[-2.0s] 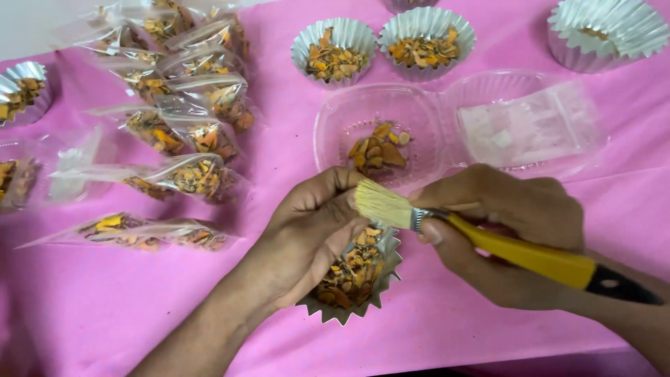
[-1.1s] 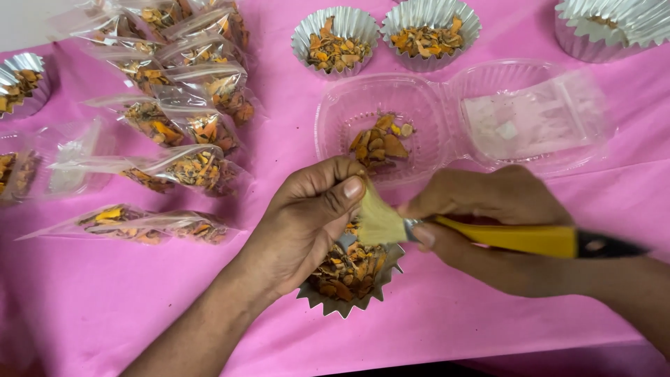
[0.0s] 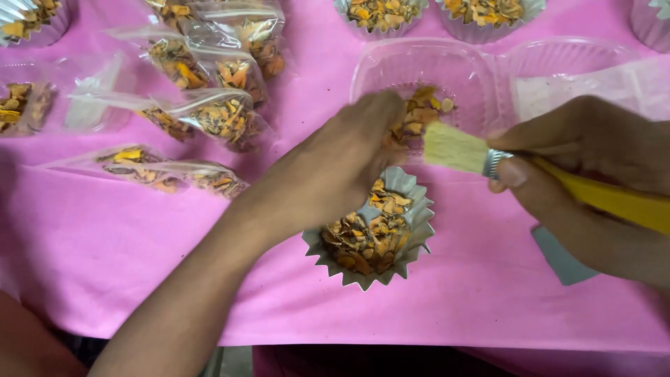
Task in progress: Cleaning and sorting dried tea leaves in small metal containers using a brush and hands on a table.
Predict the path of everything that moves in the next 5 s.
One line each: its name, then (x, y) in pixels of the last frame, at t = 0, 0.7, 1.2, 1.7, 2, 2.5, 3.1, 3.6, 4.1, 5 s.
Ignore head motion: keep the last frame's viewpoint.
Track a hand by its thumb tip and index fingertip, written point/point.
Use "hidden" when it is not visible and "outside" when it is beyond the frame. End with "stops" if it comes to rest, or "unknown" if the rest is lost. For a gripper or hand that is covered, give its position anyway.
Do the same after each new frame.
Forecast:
yellow-handled paintbrush: (581, 188) (573, 197) (593, 211) (610, 203) (602, 195) (617, 158) (580, 174) (577, 182) (502, 203) (569, 248)
dried orange tea piece: hidden (402, 196) (409, 177) (410, 170) (405, 145) hidden hidden hidden hidden hidden
dried orange tea piece: hidden hidden hidden hidden hidden hidden hidden hidden (418, 188) (402, 168)
left hand: (366, 158)/(391, 151) (384, 192)/(380, 207) (404, 168)/(374, 189) (403, 156)/(394, 176) (394, 135)/(390, 156) (393, 122)/(392, 128) (353, 214)/(370, 205) (384, 199)/(377, 221) (397, 203)/(395, 212) (402, 172)/(370, 192)
right hand: (508, 162)/(497, 145) (510, 177)/(498, 153) (501, 192)/(485, 189) (524, 191)/(497, 179) (501, 170)/(484, 161) (532, 131)/(519, 122) (502, 139)/(496, 127) (499, 145)/(491, 132) (445, 187)/(430, 181) (493, 226)/(475, 191)

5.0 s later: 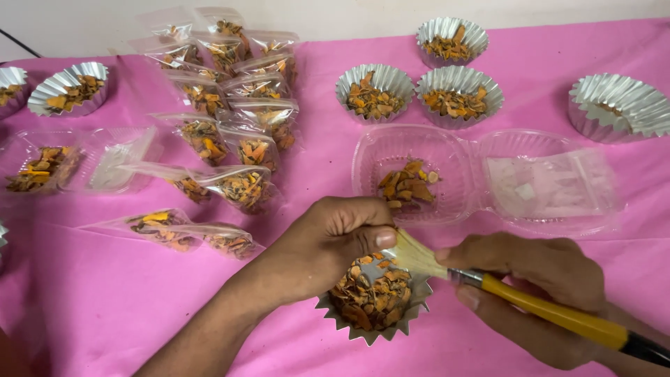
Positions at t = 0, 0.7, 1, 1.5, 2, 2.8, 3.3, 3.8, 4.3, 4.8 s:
yellow-handled paintbrush: (534, 305) (489, 274) (479, 297) (524, 296) (535, 267) (542, 264) (540, 268) (527, 271) (528, 277) (473, 285)
dried orange tea piece: (396, 234) (421, 251) (417, 257) (395, 218) hidden hidden hidden hidden hidden hidden
left hand: (396, 237)/(370, 254) (394, 254)/(419, 265) (412, 247)/(422, 262) (395, 216)/(382, 237) (389, 187)/(376, 208) (369, 304)/(379, 302) (366, 328)/(361, 330) (369, 323)/(388, 326) (346, 315)/(362, 317) (406, 262)/(405, 265)
right hand: (473, 285)/(456, 255) (428, 260)/(429, 241) (438, 261)/(427, 251) (461, 268)/(449, 241) (468, 241)/(465, 225) (476, 225)/(474, 216) (476, 232)/(471, 220) (466, 235)/(460, 224) (466, 237)/(460, 230) (411, 287)/(410, 256)

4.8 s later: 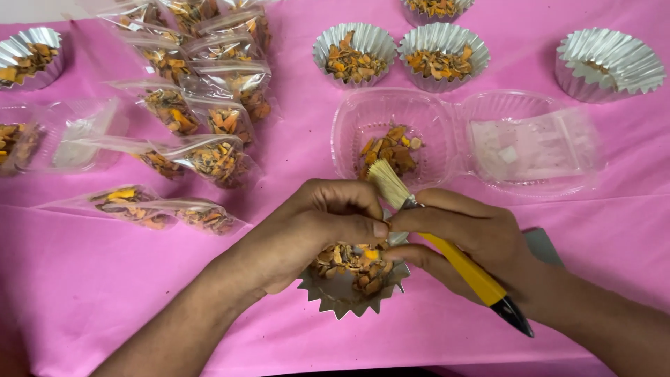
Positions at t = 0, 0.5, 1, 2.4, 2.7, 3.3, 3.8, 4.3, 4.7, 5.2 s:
yellow-handled paintbrush: (452, 253) (465, 247) (467, 245) (512, 249) (531, 219) (523, 229) (521, 231) (526, 252) (553, 202) (553, 180)
dried orange tea piece: (387, 225) (398, 223) (398, 218) (382, 174) (395, 124) hidden hidden hidden hidden hidden
dried orange tea piece: hidden hidden hidden hidden hidden hidden hidden (387, 236) (391, 209) hidden
left hand: (385, 233)/(383, 235) (393, 228)/(398, 244) (394, 221)/(419, 225) (384, 191)/(366, 204) (400, 138)/(375, 147) (346, 287)/(365, 256) (377, 259)/(376, 277) (386, 238)/(380, 256) (378, 203)/(388, 219) (342, 200)/(370, 186)
right hand: (391, 258)/(390, 227) (406, 232)/(409, 225) (404, 226)/(408, 216) (441, 225)/(444, 201) (454, 194)/(460, 178) (453, 195)/(457, 185) (454, 229)/(446, 199) (454, 251)/(438, 239) (491, 214)/(469, 193) (491, 163)/(490, 152)

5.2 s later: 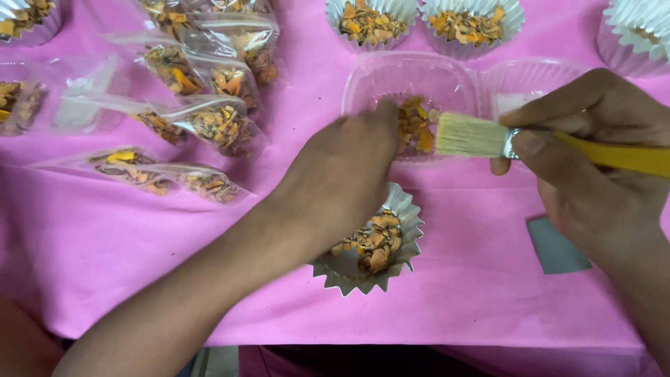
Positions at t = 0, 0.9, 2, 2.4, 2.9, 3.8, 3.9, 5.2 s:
yellow-handled paintbrush: (591, 152) (528, 200) (508, 209) (563, 203) (544, 235) (558, 213) (543, 238) (531, 210)
dried orange tea piece: hidden hidden (413, 208) (401, 192) (391, 171) (403, 197) (399, 193) hidden
left hand: (350, 170)/(380, 155) (374, 208)/(353, 232) (403, 205)/(392, 224) (396, 188)/(393, 214) (390, 170)/(385, 196) (402, 193)/(376, 214) (399, 192)/(381, 214) (359, 269)/(384, 284)
right hand: (520, 131)/(520, 119) (459, 168)/(443, 163) (428, 199)/(421, 205) (489, 165)/(490, 132) (466, 201)/(453, 184) (496, 186)/(469, 159) (467, 213)/(453, 200) (476, 187)/(463, 169)

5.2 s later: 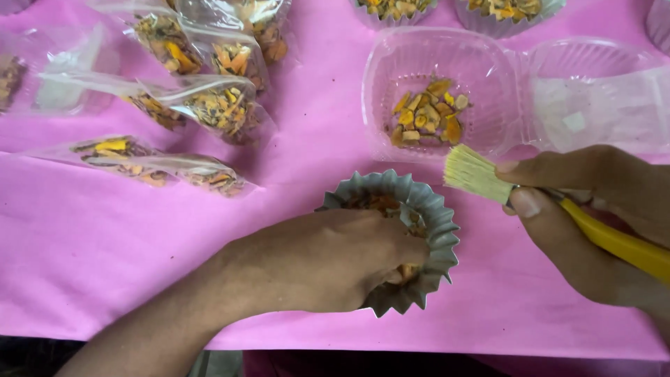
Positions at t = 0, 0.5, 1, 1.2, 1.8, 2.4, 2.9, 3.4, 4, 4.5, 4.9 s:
yellow-handled paintbrush: (591, 228) (616, 207) (570, 258) (621, 222) (510, 253) (609, 244) (618, 256) (623, 257) (528, 230) (649, 218) (598, 244)
dried orange tea piece: hidden (414, 205) (412, 166) (427, 191) (441, 216) (433, 175) hidden hidden hidden hidden hidden
dried orange tea piece: hidden hidden hidden hidden hidden hidden hidden hidden (445, 210) (435, 201) (427, 189)
left hand: (381, 282)/(409, 300) (409, 198)/(388, 226) (412, 172)/(392, 198) (416, 189)/(391, 206) (435, 206)/(444, 214) (425, 174)/(410, 197) (442, 112)/(432, 113) (344, 239)/(367, 238) (444, 223)/(418, 236) (431, 198)/(411, 219) (422, 175)/(386, 200)
right hand: (522, 197)/(508, 176) (548, 169)/(526, 148) (496, 214)/(478, 200) (524, 184)/(501, 171) (467, 215)/(447, 202) (519, 209)/(508, 185) (524, 183)/(521, 177) (532, 177)/(531, 170) (454, 217)/(446, 200) (542, 177)/(554, 144) (520, 215)/(523, 183)

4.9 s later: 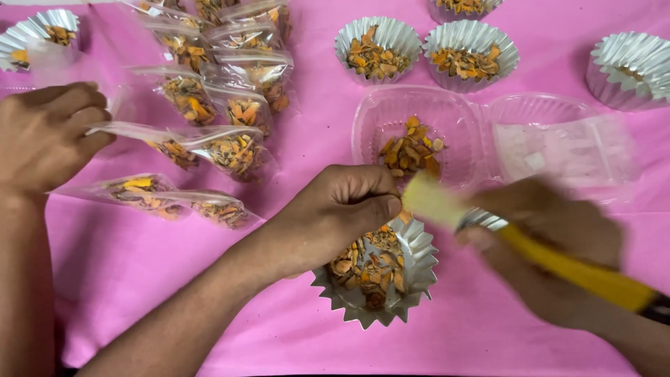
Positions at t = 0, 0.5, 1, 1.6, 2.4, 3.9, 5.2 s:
yellow-handled paintbrush: (539, 254) (492, 255) (473, 269) (530, 266) (542, 231) (542, 245) (562, 234)
dried orange tea piece: (404, 214) (420, 226) (424, 237) (404, 209) hidden hidden hidden
left hand: (400, 203)/(370, 223) (412, 225)/(388, 243) (421, 236)/(419, 252) (409, 214)/(406, 232) (337, 274)/(336, 278) (375, 284)/(385, 272) (386, 212)/(404, 219)
right hand: (480, 234)/(479, 208) (420, 240)/(420, 227) (446, 224)/(429, 215) (486, 256)/(465, 232) (502, 200)/(486, 185) (471, 223)/(471, 192) (493, 207)/(481, 202)

